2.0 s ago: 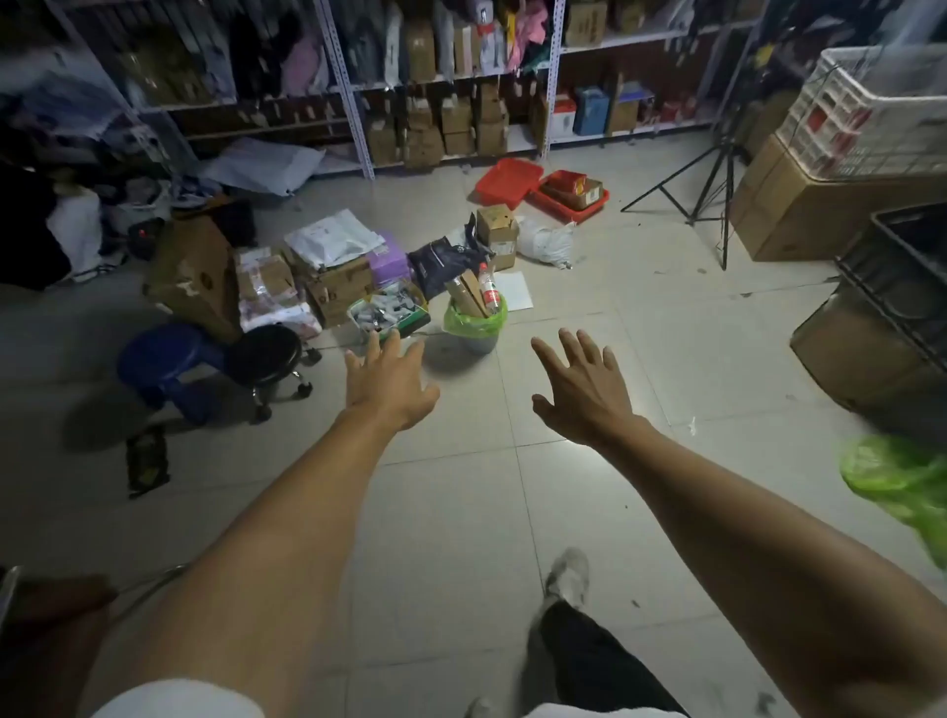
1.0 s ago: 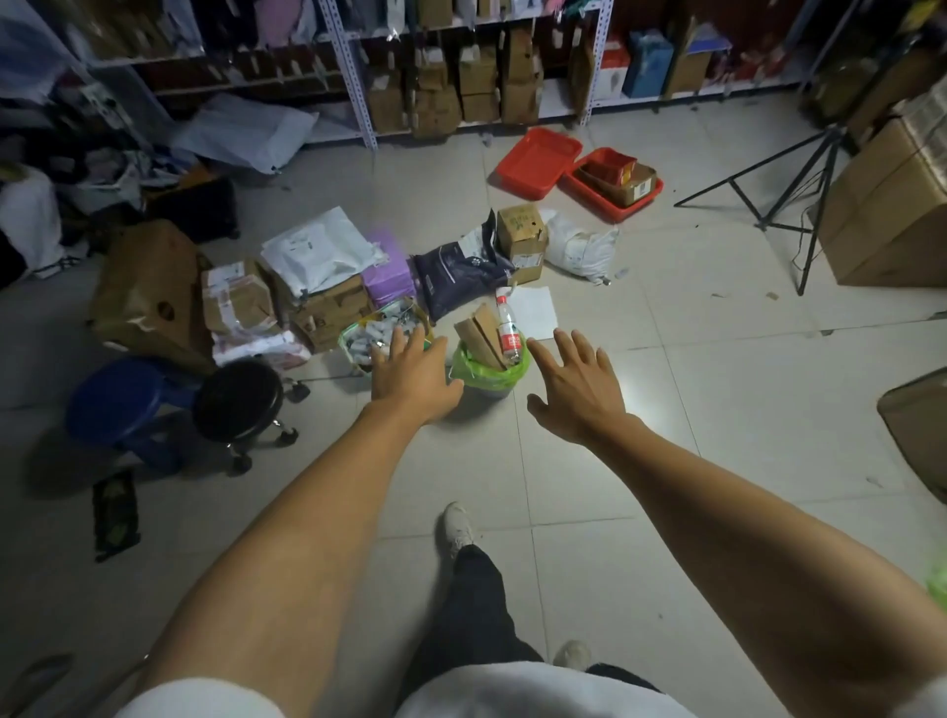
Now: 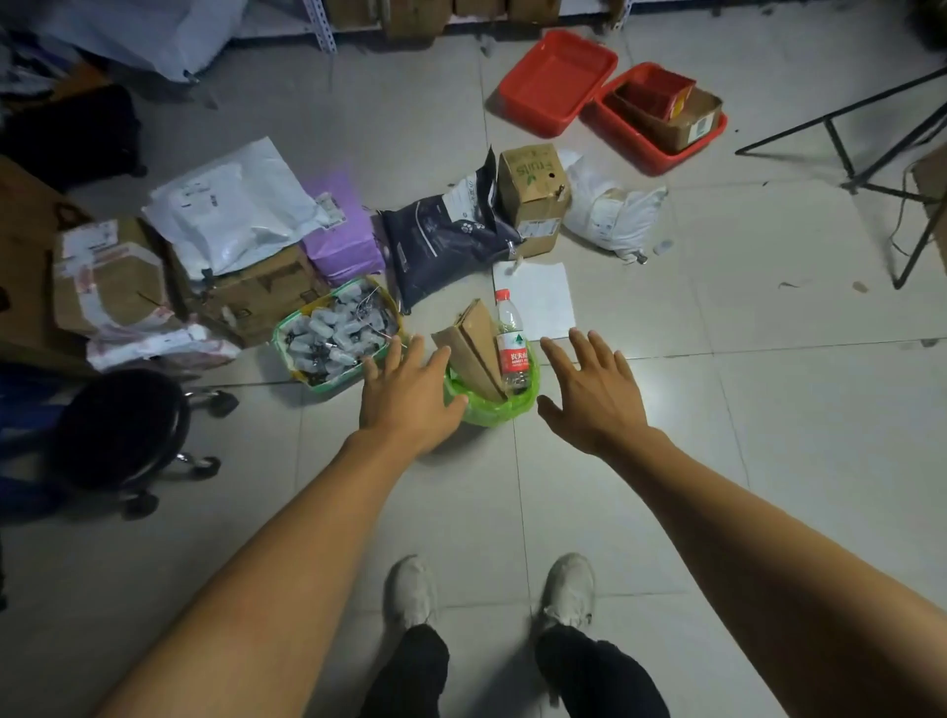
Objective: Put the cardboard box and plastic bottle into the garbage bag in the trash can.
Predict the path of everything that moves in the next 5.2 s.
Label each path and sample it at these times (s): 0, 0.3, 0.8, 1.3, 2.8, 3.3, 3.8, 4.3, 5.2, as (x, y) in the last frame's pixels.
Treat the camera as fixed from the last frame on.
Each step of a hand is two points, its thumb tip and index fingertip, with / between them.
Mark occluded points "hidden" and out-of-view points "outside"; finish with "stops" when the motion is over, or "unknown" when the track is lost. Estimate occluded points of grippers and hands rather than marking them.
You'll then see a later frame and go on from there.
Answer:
green plastic garbage bag: (493, 401) (493, 401) (493, 401) (493, 401) (476, 404) (477, 404) (475, 400) stops
left hand: (463, 392)/(443, 342) (455, 377)/(439, 338) (467, 364)/(455, 327) (471, 375)/(461, 339) (451, 379)/(440, 364) (440, 378)/(440, 368) (437, 388)/(441, 394) (432, 365)/(439, 369) (435, 362)/(439, 360)
right hand: (533, 398)/(545, 334) (510, 383)/(524, 338) (500, 368)/(510, 333) (505, 381)/(510, 356) (477, 382)/(487, 352) (504, 366)/(504, 350) (483, 379)/(490, 352) (476, 382)/(482, 355) (469, 383)/(479, 361)

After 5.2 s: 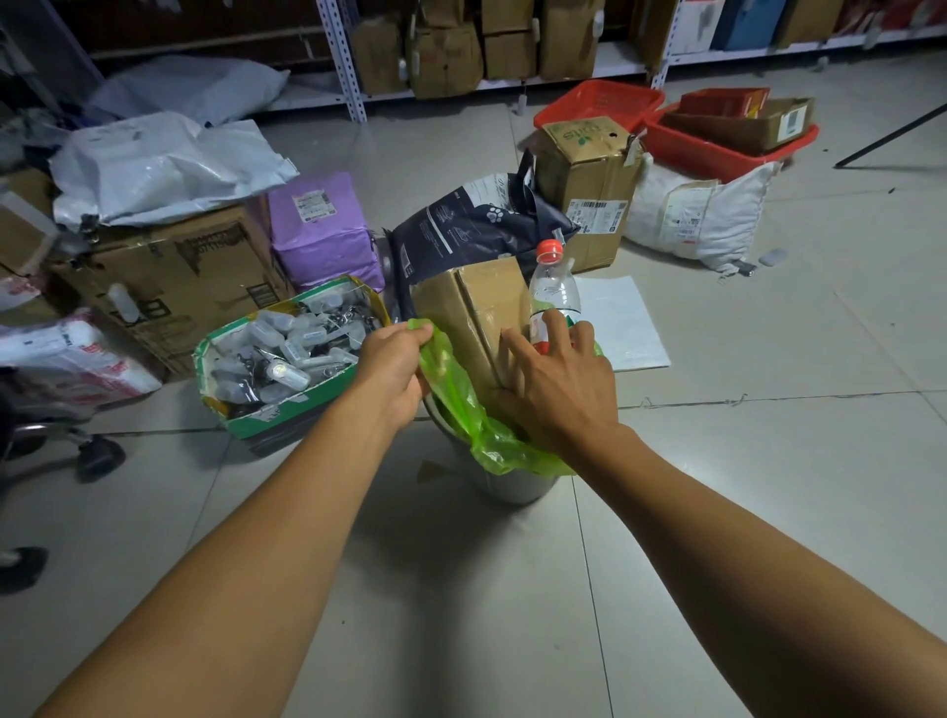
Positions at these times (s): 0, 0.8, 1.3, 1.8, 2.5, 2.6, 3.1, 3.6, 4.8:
green plastic garbage bag: (493, 426) (504, 435) (511, 438) (513, 440) (511, 441) (513, 440) (517, 438) (518, 441) (509, 399)
clear plastic bottle with red cap and label: (553, 308) (550, 337) (554, 340) (551, 345) (551, 345) (551, 345) (551, 345) (552, 347) (561, 320)
left hand: (427, 335)/(435, 327) (477, 333)/(447, 318) (505, 344)/(450, 279) (498, 346)/(448, 277) (493, 351)/(447, 277) (491, 354)/(447, 277) (488, 356)/(443, 285) (492, 369)/(441, 289) (426, 305)/(414, 283)
right hand: (495, 381)/(514, 339) (554, 364)/(544, 326) (585, 354)/(582, 323) (581, 373)/(583, 358) (587, 422)/(565, 405) (592, 423)/(570, 406) (604, 395)/(609, 394) (598, 401)/(599, 404) (600, 321)/(605, 320)

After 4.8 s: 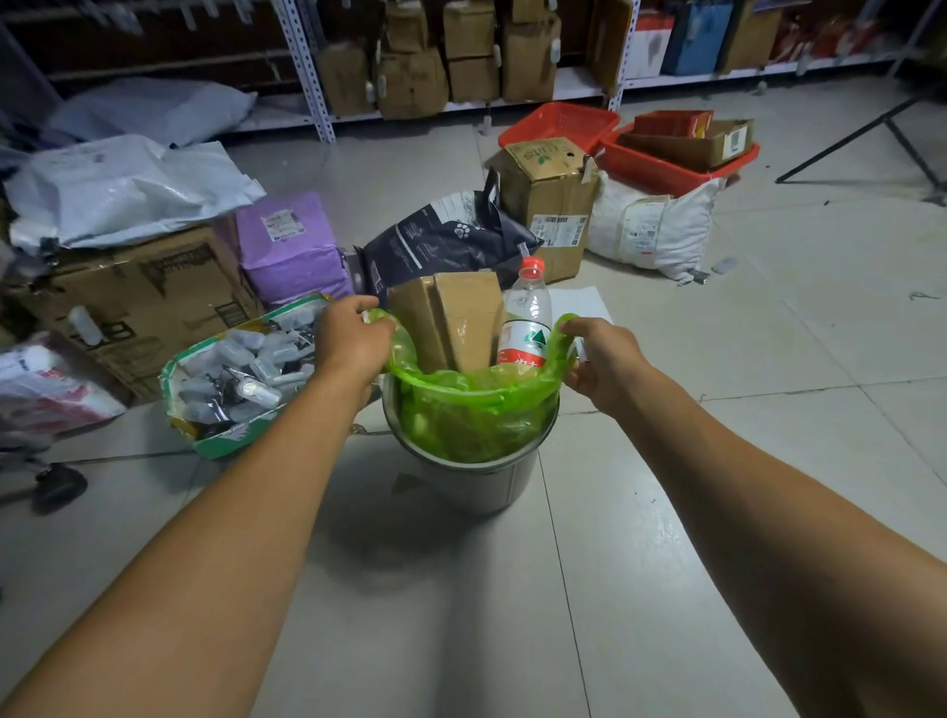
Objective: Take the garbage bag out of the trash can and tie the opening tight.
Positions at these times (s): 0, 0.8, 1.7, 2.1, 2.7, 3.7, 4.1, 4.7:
green plastic garbage bag: (476, 406) (476, 384) (471, 365) (469, 375) (460, 369) (450, 389) (447, 379) (442, 370)
small brown cardboard box: (447, 323) (454, 306) (458, 296) (455, 306) (441, 300) (415, 320) (412, 314) (411, 310)
clear plastic bottle with red cap and label: (524, 329) (525, 312) (520, 297) (507, 288) (503, 293) (475, 312) (469, 303) (473, 300)
left hand: (393, 318)/(381, 297) (378, 295)/(385, 259) (372, 230)/(380, 248) (385, 213)/(399, 225) (381, 226)/(404, 235) (388, 302)/(377, 299) (364, 268)/(371, 265) (316, 230)/(326, 250)
right hand: (559, 328)/(564, 327) (567, 300)/(554, 288) (556, 242)/(544, 234) (537, 218)/(517, 219) (527, 223)/(519, 214) (499, 271)/(494, 284) (495, 238)/(489, 247) (481, 236)/(496, 245)

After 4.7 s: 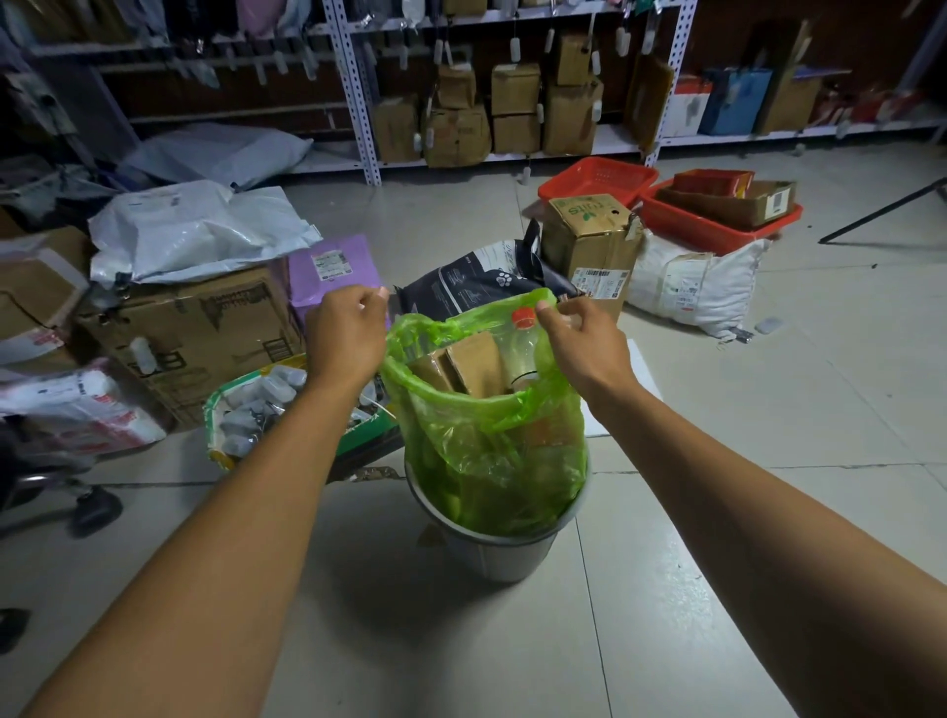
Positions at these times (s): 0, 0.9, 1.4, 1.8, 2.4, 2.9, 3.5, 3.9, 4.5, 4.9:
green plastic garbage bag: (491, 429) (492, 432) (496, 440) (488, 454) (495, 446) (492, 449) (497, 463) (496, 461) (489, 461) (488, 466)
small brown cardboard box: (463, 367) (465, 368) (462, 377) (451, 390) (469, 387) (456, 387) (472, 409) (479, 417) (447, 399) (452, 396)
clear plastic bottle with red cap and label: (525, 360) hidden hidden hidden hidden (487, 364) hidden hidden hidden hidden
left hand: (380, 286)/(385, 304) (411, 277)/(412, 322) (459, 282)/(466, 289) (459, 276)/(471, 268) (454, 349)/(460, 370) (424, 327)/(437, 358) (488, 386)/(494, 335) (502, 352)/(492, 384) (452, 330)/(463, 333) (456, 358)/(458, 332)
right hand: (540, 300)/(551, 306) (514, 287)/(506, 294) (471, 322)/(462, 292) (427, 336)/(422, 309) (463, 311)/(470, 335) (515, 313)/(513, 294) (468, 336)/(469, 328) (491, 339)/(480, 323) (462, 356)/(465, 360) (455, 351)/(451, 331)

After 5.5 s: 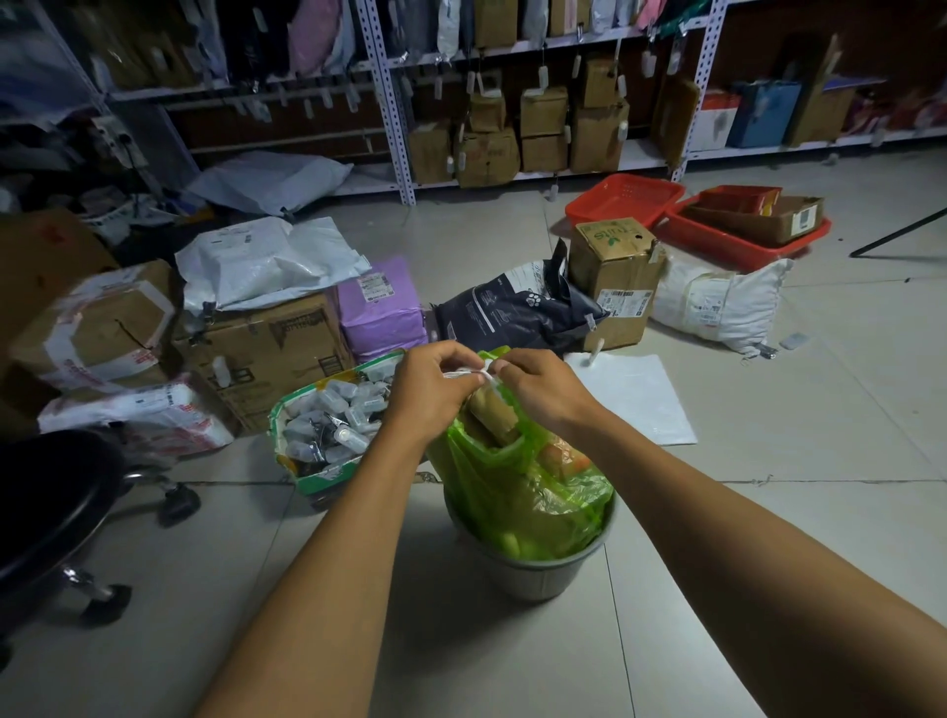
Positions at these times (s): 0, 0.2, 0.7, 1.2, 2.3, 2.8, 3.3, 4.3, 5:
green plastic garbage bag: (522, 474) (521, 474) (521, 469) (526, 448) (530, 446) (528, 454) (519, 463) (525, 454) (523, 455)
left hand: (487, 378)/(488, 369) (487, 379)/(490, 363) (463, 376)/(469, 377) (426, 384)/(436, 394) (418, 350)/(430, 359) (464, 314)/(476, 334) (459, 333)/(482, 334) (478, 365)/(483, 365) (494, 372)/(499, 380)
right hand: (497, 358)/(487, 378) (491, 351)/(487, 375) (514, 363)/(507, 371) (578, 363)/(565, 366) (584, 361)/(576, 352) (507, 347)/(495, 345) (478, 351)/(477, 363) (505, 383)/(520, 395) (509, 341)/(512, 338)

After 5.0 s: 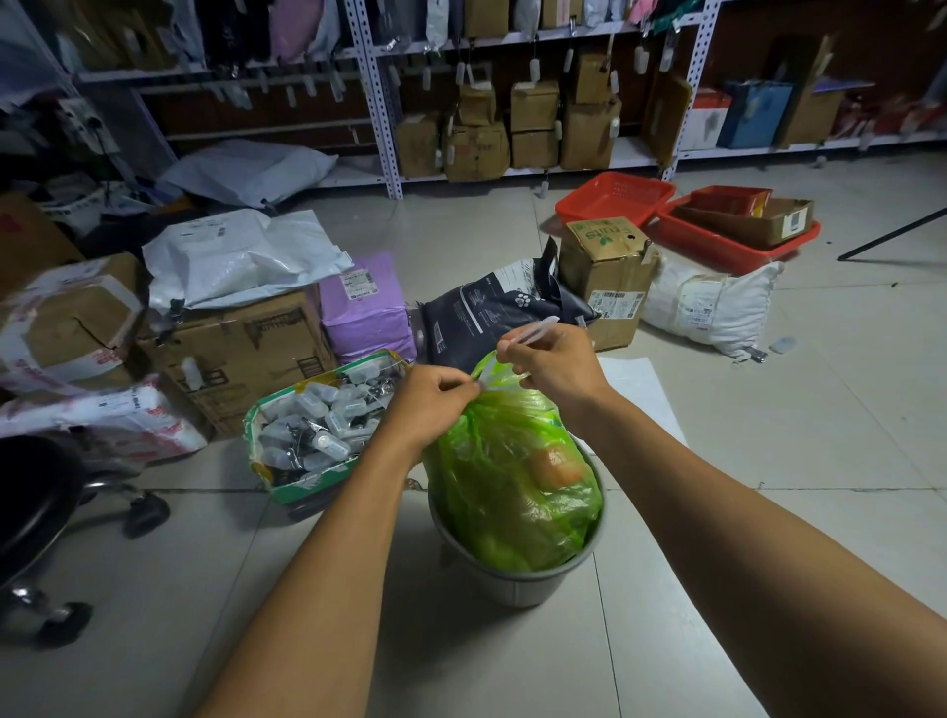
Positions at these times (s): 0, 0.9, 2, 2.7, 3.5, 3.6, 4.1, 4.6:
left hand: (482, 381)/(487, 389) (464, 385)/(472, 389) (452, 389)/(456, 386) (459, 394)/(466, 387) (439, 383)/(446, 400) (438, 385)/(440, 406) (426, 394)/(421, 415) (425, 392)/(420, 414)
right hand: (498, 348)/(502, 345) (457, 394)/(461, 385) (469, 389)/(457, 393) (469, 389)/(463, 398) (479, 384)/(479, 385) (483, 382)/(484, 386) (508, 389)/(507, 395) (515, 392)/(510, 397)

